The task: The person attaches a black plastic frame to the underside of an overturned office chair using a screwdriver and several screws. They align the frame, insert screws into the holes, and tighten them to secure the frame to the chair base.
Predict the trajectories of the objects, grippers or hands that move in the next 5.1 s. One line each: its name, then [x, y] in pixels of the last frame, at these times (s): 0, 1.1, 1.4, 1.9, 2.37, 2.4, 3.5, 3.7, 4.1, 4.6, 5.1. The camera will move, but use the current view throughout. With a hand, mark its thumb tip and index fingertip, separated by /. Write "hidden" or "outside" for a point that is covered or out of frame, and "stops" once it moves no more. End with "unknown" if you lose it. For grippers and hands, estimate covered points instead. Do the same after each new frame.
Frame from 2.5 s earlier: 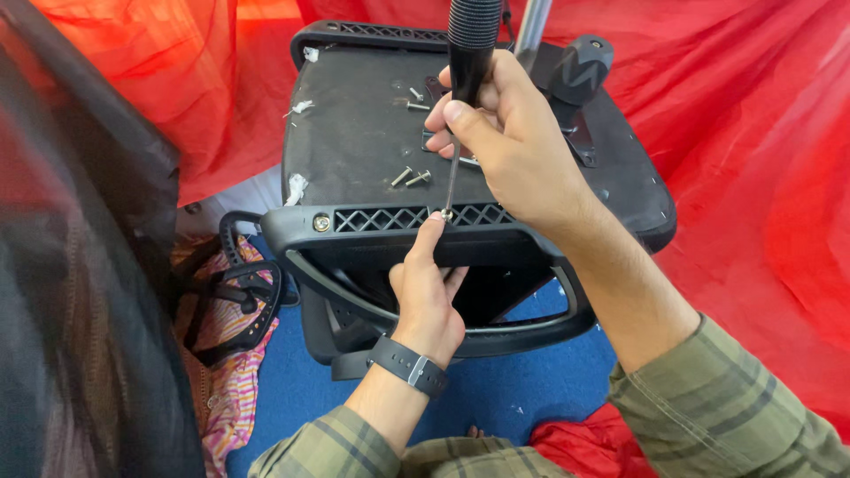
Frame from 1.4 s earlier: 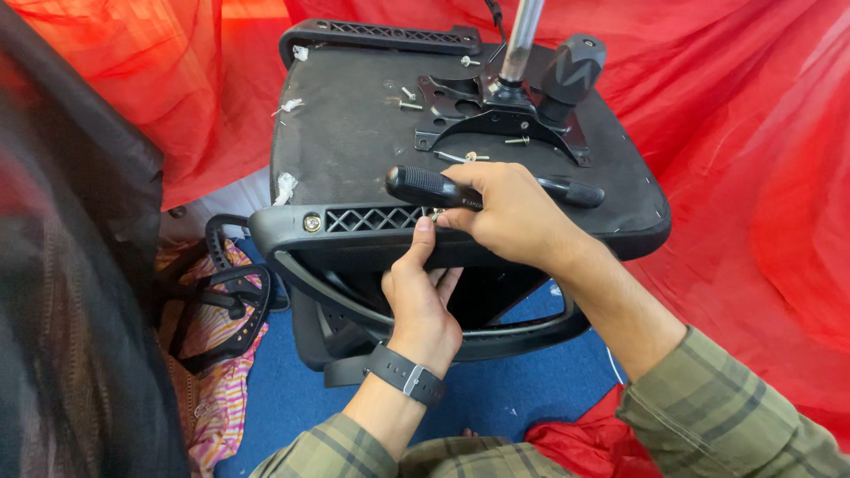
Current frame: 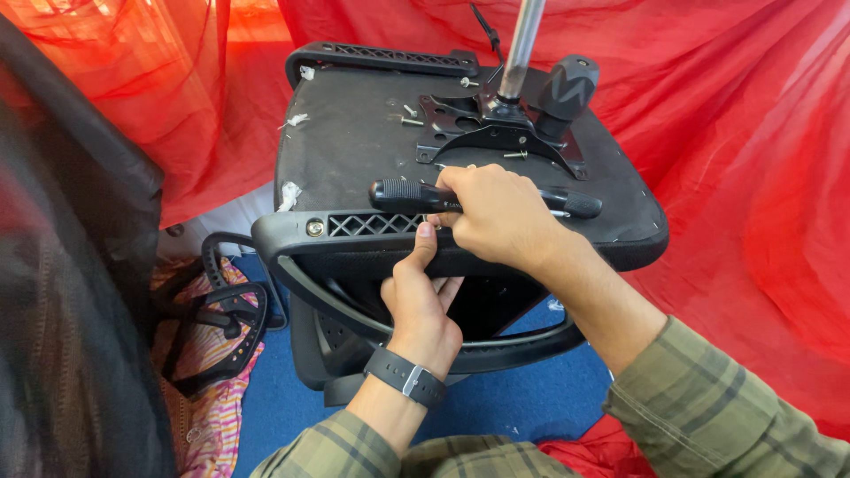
large screwdriver with black ribbed handle: [442, 199] [516, 91] [513, 97] [518, 104] [504, 99] [504, 99] [490, 121] [485, 126] [469, 133] [471, 132] [464, 128]
silver screw: [437, 220] [446, 219] [447, 222] [445, 222] [446, 223] [446, 222] [442, 235] stops
left hand: [426, 226]/[441, 227] [429, 226]/[438, 233] [430, 227]/[440, 232] [429, 226]/[439, 231] [429, 226]/[439, 231] [429, 225]/[439, 231] [425, 230]/[434, 239] [422, 233]/[431, 240] stops
right hand: [433, 221]/[446, 200] [489, 102]/[485, 89] [480, 115]/[493, 82] [481, 125]/[522, 55] [464, 123]/[562, 3] [461, 121]/outside [507, 69]/[514, 39] [467, 73]/[514, 56] [464, 70]/[472, 37] [448, 54]/[454, 27] [447, 59]/[456, 14]

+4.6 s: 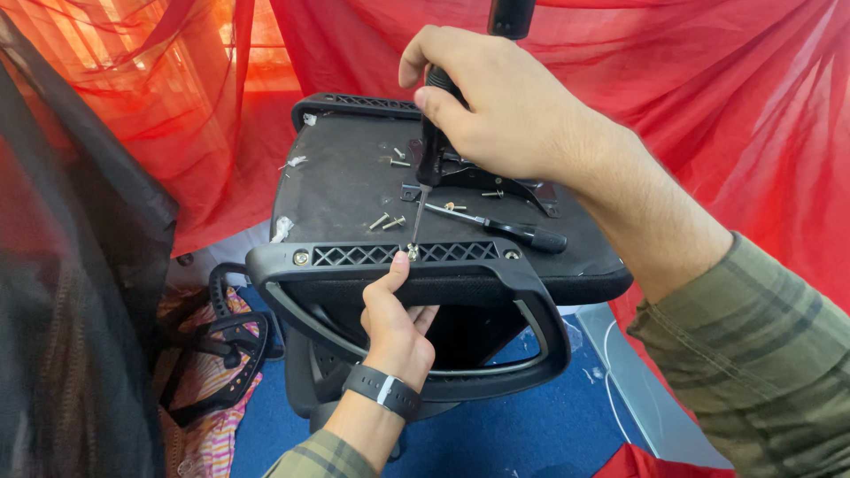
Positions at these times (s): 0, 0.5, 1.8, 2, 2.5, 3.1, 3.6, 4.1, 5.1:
left hand: [400, 256]/[412, 264] [400, 253]/[412, 261] [402, 256]/[411, 262] [400, 255]/[408, 263] [399, 256]/[410, 260] [390, 253]/[404, 262] [384, 251]/[401, 261] [387, 251]/[404, 261] [392, 249]/[403, 257]
right hand: [408, 91]/[413, 71] [407, 95]/[415, 62] [423, 93]/[464, 87] [441, 92]/[445, 80] [437, 89]/[445, 79] [402, 100]/[433, 78] [416, 100]/[451, 86] [411, 89]/[436, 82] [410, 83]/[446, 76]

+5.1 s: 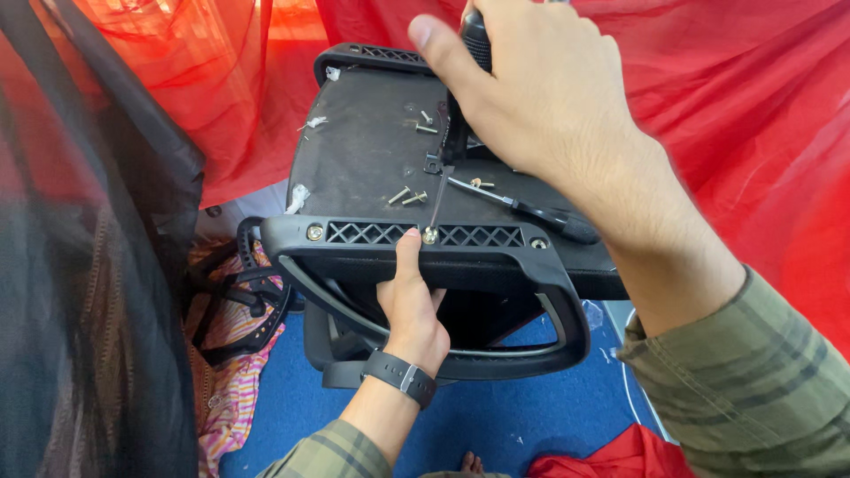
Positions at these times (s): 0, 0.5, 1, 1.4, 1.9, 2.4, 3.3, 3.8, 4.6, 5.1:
right hand: [439, 54]/[484, 44] [462, 59]/[502, 49] [468, 70]/[502, 65] [452, 64]/[491, 51] [439, 64]/[480, 48] [410, 46]/[445, 44] [449, 40]/[456, 36] [449, 48]/[460, 34] [449, 40]/[473, 44] [481, 19]/[477, 29]

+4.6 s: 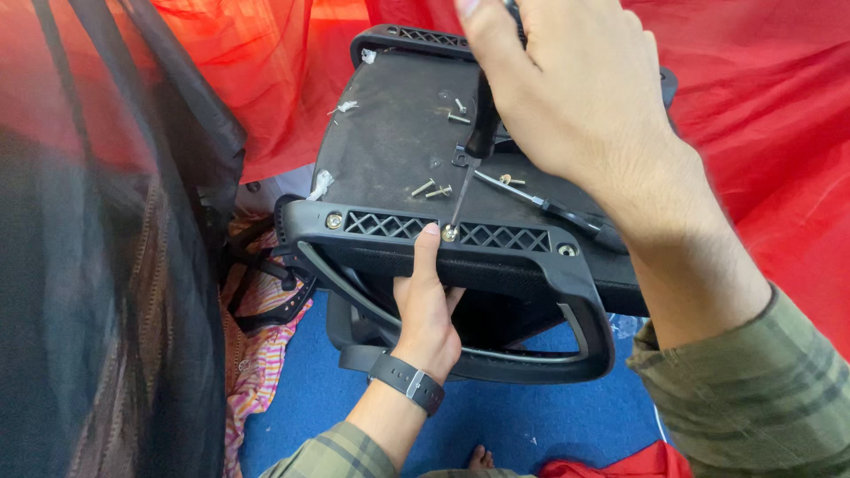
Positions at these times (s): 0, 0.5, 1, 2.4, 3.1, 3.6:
right hand: [479, 36]/[507, 39] [517, 13]/[512, 23] [529, 13]/[533, 36] [469, 42]/[507, 15] [472, 8]/[492, 16] [491, 23]/[495, 15]

